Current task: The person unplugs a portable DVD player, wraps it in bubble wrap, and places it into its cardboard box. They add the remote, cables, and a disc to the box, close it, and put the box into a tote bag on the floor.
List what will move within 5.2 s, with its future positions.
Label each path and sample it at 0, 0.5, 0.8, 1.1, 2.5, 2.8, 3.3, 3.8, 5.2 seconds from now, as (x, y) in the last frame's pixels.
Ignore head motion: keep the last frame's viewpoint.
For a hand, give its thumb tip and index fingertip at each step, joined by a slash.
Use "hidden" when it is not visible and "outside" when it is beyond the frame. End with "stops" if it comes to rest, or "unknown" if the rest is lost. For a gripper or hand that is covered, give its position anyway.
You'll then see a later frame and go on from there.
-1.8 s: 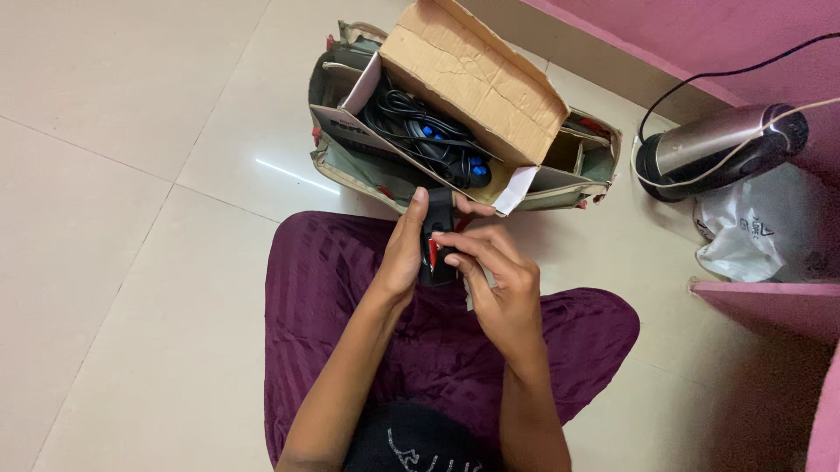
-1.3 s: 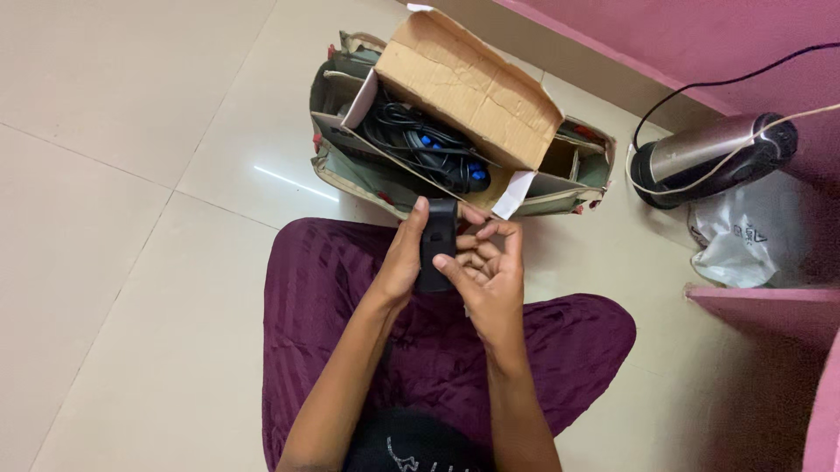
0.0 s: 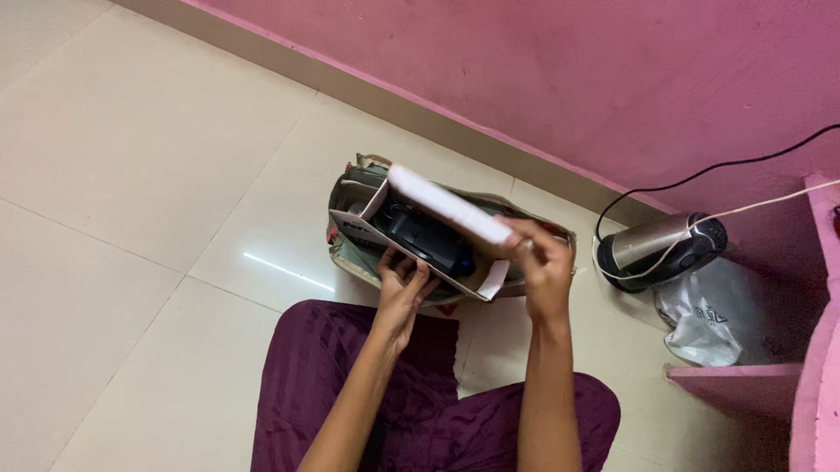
small white cardboard box: (433, 233) (435, 231) (430, 230) (436, 229) (583, 263) (607, 231) (547, 253) (513, 253) (511, 245)
portable DVD player cardboard box: (453, 229) (453, 229) (453, 229) (453, 229) (453, 229) (449, 239) (422, 232) (426, 251) (442, 249)
green tote bag with beige trim: (444, 246) (444, 246) (444, 246) (444, 246) (444, 246) (448, 263) (444, 254) (439, 265) (455, 263)
left hand: (425, 259)/(395, 243) (393, 245)/(360, 193) (390, 242)/(386, 184) (400, 248)/(381, 179) (466, 222)/(456, 188) (465, 242)/(451, 239) (454, 302)/(461, 232) (424, 281)/(418, 276) (551, 309)/(544, 262)
right hand: (510, 237)/(500, 222) (461, 274)/(467, 244) (456, 282)/(451, 248) (466, 275)/(466, 240) (621, 310)/(671, 278) (635, 278)/(659, 253) (586, 307)/(608, 288) (546, 295)/(540, 278) (533, 279)/(509, 263)

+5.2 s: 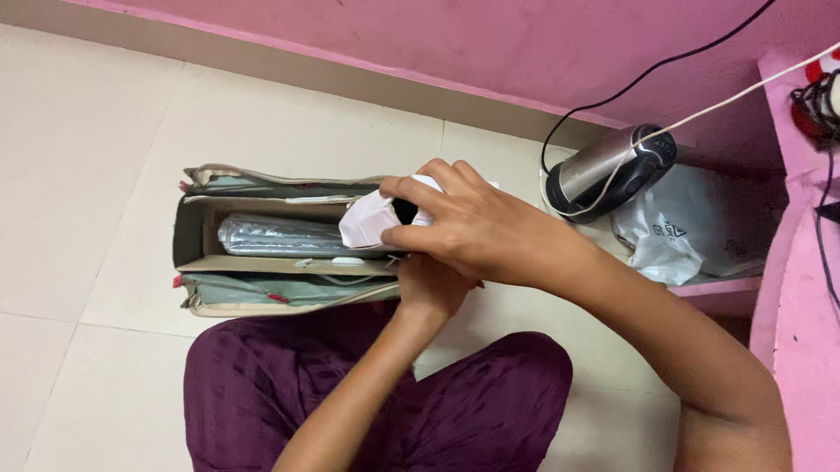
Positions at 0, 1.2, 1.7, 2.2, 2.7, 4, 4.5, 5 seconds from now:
small white cardboard box: (391, 216) (434, 238) (434, 238) (434, 238) (434, 238) hidden hidden hidden
portable DVD player cardboard box: (315, 236) (341, 237) (347, 223) (346, 221) (347, 222) (358, 216) stops
left hand: (482, 264)/(464, 213) (370, 260)/(369, 249) (341, 233)/(328, 201) (352, 253)/(328, 185) (357, 260)/(337, 181) (339, 240)/(325, 224) (343, 243)/(337, 223) (351, 253)/(344, 243)
right hand: (428, 251)/(393, 239) (430, 266)/(451, 259) (410, 248)/(449, 226) (440, 256)/(497, 224) (426, 280)/(473, 236) (416, 233)/(427, 225) (366, 250)/(379, 227) (378, 222)/(377, 201)

